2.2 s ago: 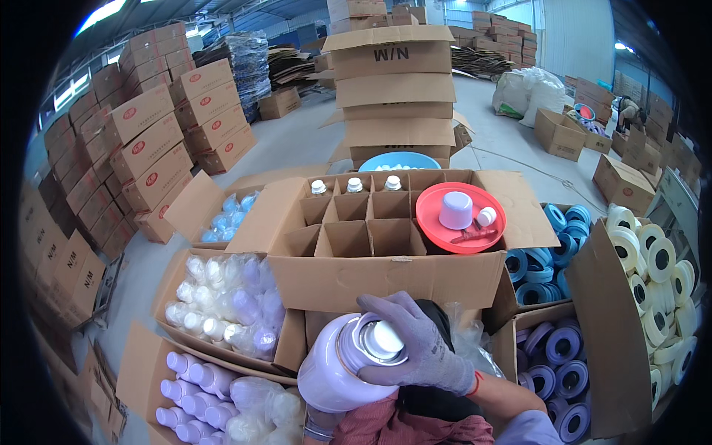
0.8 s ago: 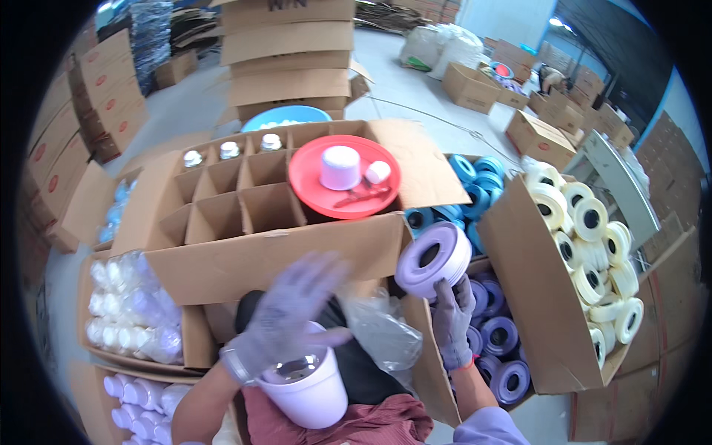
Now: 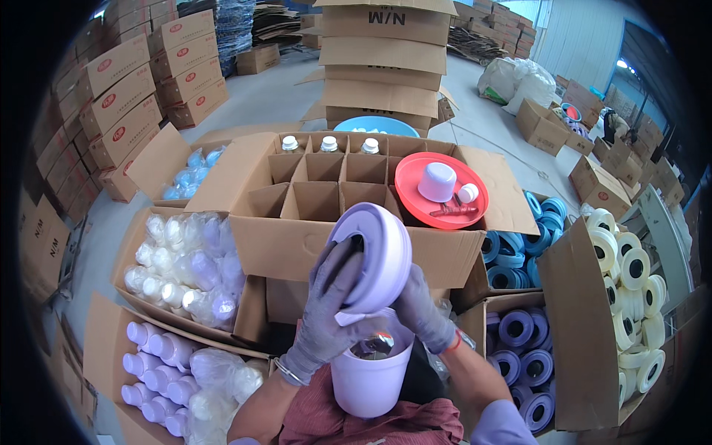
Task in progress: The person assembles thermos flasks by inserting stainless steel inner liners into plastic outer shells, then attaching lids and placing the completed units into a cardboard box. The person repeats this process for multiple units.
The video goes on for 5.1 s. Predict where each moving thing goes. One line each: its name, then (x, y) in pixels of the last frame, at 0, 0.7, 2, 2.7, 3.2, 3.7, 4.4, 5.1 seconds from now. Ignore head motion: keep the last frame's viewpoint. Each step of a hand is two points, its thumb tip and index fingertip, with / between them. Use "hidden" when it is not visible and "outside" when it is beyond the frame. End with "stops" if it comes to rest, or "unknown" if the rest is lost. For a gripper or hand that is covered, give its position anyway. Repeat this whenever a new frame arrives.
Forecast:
purple thermos shell with handle: (369, 378) (369, 378) (364, 380) (399, 370) (401, 364) (396, 363) (398, 356) (354, 378)
purple thermos base with black center: (369, 258) (375, 267) (378, 351) (468, 366) (468, 355) (461, 344) (457, 326) (366, 328)
left hand: (380, 309)/(352, 250) (390, 325)/(379, 273) (358, 323)/(363, 304) (373, 379)/(381, 366) (368, 351)/(376, 341) (355, 352)/(362, 342) (349, 341)/(357, 333) (313, 362)/(319, 353)
right hand: (375, 279)/(370, 256) (376, 275)/(363, 251) (403, 392)/(395, 362) (462, 340)/(450, 325) (461, 328)/(449, 310) (450, 327)/(437, 307) (448, 314)/(428, 288) (428, 186)/(436, 165)

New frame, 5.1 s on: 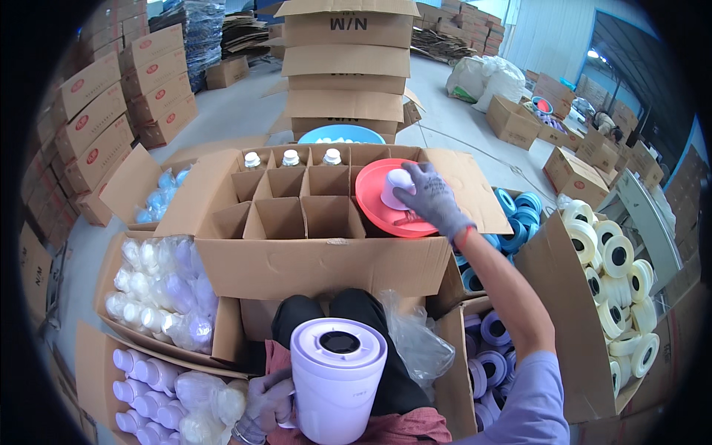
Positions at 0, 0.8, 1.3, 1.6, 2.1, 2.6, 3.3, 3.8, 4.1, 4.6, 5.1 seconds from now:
purple thermos shell with handle: (336, 392) (282, 290) (315, 359) (360, 379) (366, 403) (380, 387) (345, 395) (350, 393) (350, 393) (350, 393) (342, 400)
purple thermos base with black center: (339, 343) (215, 250) (284, 301) (373, 337) (400, 387) (421, 357) hidden hidden hidden hidden hidden
purple cup lid: (397, 189) (370, 343) hidden hidden hidden hidden (325, 329) (336, 325) (336, 325) (336, 325) (324, 337)
red two-pronged wrench: (408, 219) (408, 219) (407, 220) (411, 200) (440, 405) (425, 327) (378, 202) stops
clear plastic bag: hidden hidden hidden hidden hidden hidden hidden (433, 348) (418, 318) (337, 255) (328, 331)
left hand: (289, 380)/(295, 370) (228, 325)/(248, 351) (259, 338)/(274, 338) (317, 350)/(327, 360) (352, 359)/(365, 363) (382, 419)/(365, 382) (321, 408)/(338, 382) (164, 368)/(162, 359) (250, 305)/(267, 292) (316, 329)/(314, 303) (311, 414)/(287, 390)
right hand: (392, 194)/(399, 172) (379, 319)/(342, 337) (408, 238)/(409, 229) (413, 211)/(412, 204) (439, 391)/(423, 389) (417, 345)/(425, 349) (408, 232)/(408, 230) (440, 332)/(450, 315) (437, 297)/(432, 297) (385, 314)/(383, 314) (389, 412)/(385, 406)

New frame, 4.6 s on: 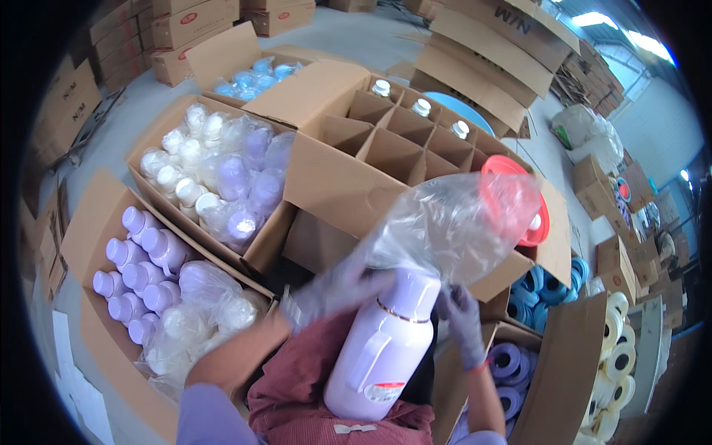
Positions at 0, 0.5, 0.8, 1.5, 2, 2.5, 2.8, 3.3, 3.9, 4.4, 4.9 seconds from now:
purple thermos shell with handle: (378, 358) (368, 363) (377, 349) (138, 278) (152, 272) (175, 269) stops
purple cup lid: (411, 290) (391, 295) (409, 284) (105, 323) (117, 301) (164, 260) stops
clear plastic bag: (456, 226) (423, 295) (380, 339) (129, 284) (149, 274) (172, 262) stops
purple thermos shell with handle: (168, 297) (168, 297) (168, 297) (168, 297) (168, 297) (168, 297) (168, 297) (162, 295) (145, 235) (390, 324) (420, 270)
purple cup lid: (156, 296) (156, 296) (156, 296) (156, 296) (156, 296) (155, 294) (128, 286) (362, 246) (524, 213) stops
left hand: (395, 286)/(400, 258) (327, 362)/(316, 330) (314, 344)/(313, 322) (161, 317)/(160, 313) (181, 290)/(169, 287) (170, 283)/(163, 280) (151, 293)/(126, 269) (172, 269)/(170, 264) (113, 264)/(100, 255) (374, 312)/(392, 290) (386, 282)/(403, 276)
right hand: (447, 299)/(445, 298) (398, 391)/(400, 384) (386, 425)/(385, 417) (244, 316)/(232, 305) (300, 336)/(292, 324) (304, 340)/(298, 329) (294, 336)/(284, 323) (372, 271)/(370, 250) (445, 197)/(452, 177) (435, 217)/(438, 204) (439, 135)/(455, 131)

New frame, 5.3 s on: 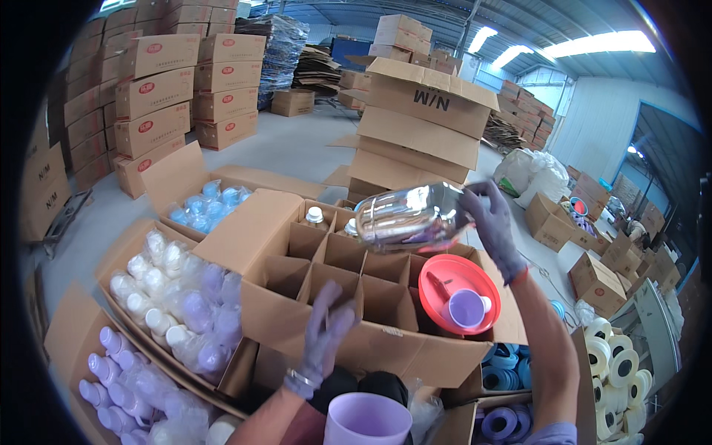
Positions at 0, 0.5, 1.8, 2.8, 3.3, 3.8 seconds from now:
purple thermos shell with handle: (368, 425) (368, 425) (311, 439) outside outside outside
silver liner with white stopper: (409, 217) (328, 360) (366, 433) (351, 439) stops
purple thermos base with black center: hidden hidden hidden (494, 421) (456, 389) (372, 356)
left hand: (336, 316)/(325, 288) (313, 357)/(303, 298) (261, 422)/(256, 401) (348, 438)/(362, 426) (406, 402)/(404, 364) (374, 383)/(361, 349)
right hand: (452, 197)/(455, 193) (399, 397)/(387, 383) outside/(391, 421) (498, 419)/(513, 410) (477, 391)/(488, 370) (382, 386)/(396, 346)

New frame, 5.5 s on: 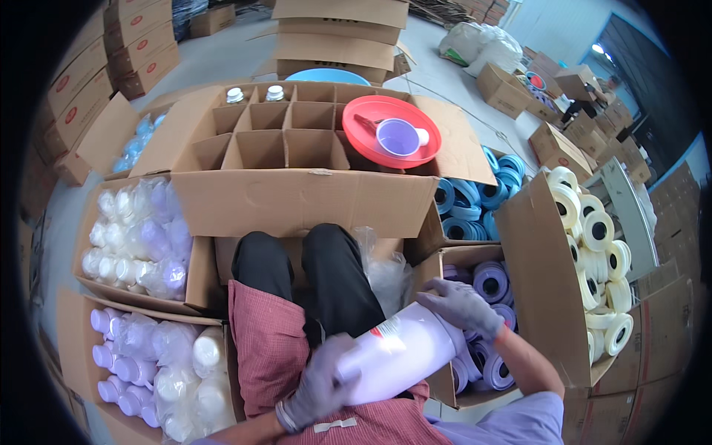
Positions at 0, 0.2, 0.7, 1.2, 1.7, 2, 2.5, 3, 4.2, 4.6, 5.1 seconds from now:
red two-pronged wrench: (366, 121) (366, 121) (366, 121) (366, 121) (366, 121) (366, 121) (366, 121) (366, 121) (367, 129) (389, 204) (403, 348)
purple thermos shell with handle: (395, 353) (385, 352) (359, 325) (362, 335) (355, 338) (347, 332) (263, 277) (263, 254) (337, 330) (333, 333) (333, 354)
purple cup lid: (397, 138) (397, 138) (397, 138) (397, 138) (397, 138) (397, 138) (394, 142) (361, 185) hidden hidden hidden
purple thermos base with black center: (447, 323) (435, 326) (425, 300) (419, 302) (398, 294) (370, 275) (218, 210) (195, 192) (353, 286) (353, 289) (369, 330)
left hand: (351, 364)/(345, 345) (351, 387)/(348, 357) (312, 299)/(327, 302) (319, 320)/(322, 304) (309, 330)/(315, 316) (303, 335)/(296, 311) (217, 294)/(229, 306) (214, 280)/(224, 305) (284, 319)/(299, 310) (286, 297)/(302, 309) (324, 293)/(314, 311)
right hand: (417, 311)/(422, 281) (426, 297)/(419, 290) (431, 294)/(416, 259) (427, 318)/(393, 272) (398, 316)/(364, 276) (353, 293)/(328, 264) (405, 138)/(413, 126) (385, 188)/(385, 153) (373, 134)/(381, 133) (384, 229)/(375, 219) (401, 344)/(384, 326)

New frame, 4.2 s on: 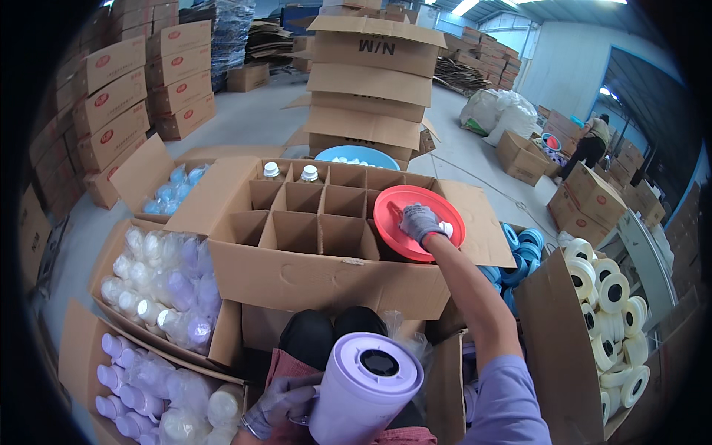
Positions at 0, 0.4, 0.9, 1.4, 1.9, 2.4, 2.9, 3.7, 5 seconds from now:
red two-pronged wrench: (397, 214) (420, 300) (425, 420) (396, 329) (421, 253) (412, 228) stops
purple thermos shell with handle: (358, 400) (354, 403) (354, 422) (362, 410) (383, 368) (331, 405) (326, 400) (326, 400) hidden
purple thermos base with black center: (378, 364) (377, 366) (392, 404) (395, 362) (434, 340) hidden hidden hidden hidden
clear plastic bag: hidden hidden hidden hidden hidden hidden hidden (411, 328) (319, 300)
left hand: (311, 388)/(324, 380) (313, 369)/(327, 380) (352, 370)/(340, 383) outside/(403, 422) (391, 405)/(393, 358) (320, 406)/(332, 382) (134, 383)/(131, 383) (357, 305)/(370, 292) (295, 385)/(266, 366)
right hand: (402, 218)/(410, 217) (413, 320)/(405, 310) (421, 417)/(408, 402) (383, 343)/(404, 342) (412, 255)/(424, 260) (383, 260)/(376, 256) (369, 294)/(358, 307) (450, 316)/(446, 320) (367, 386)/(371, 377)

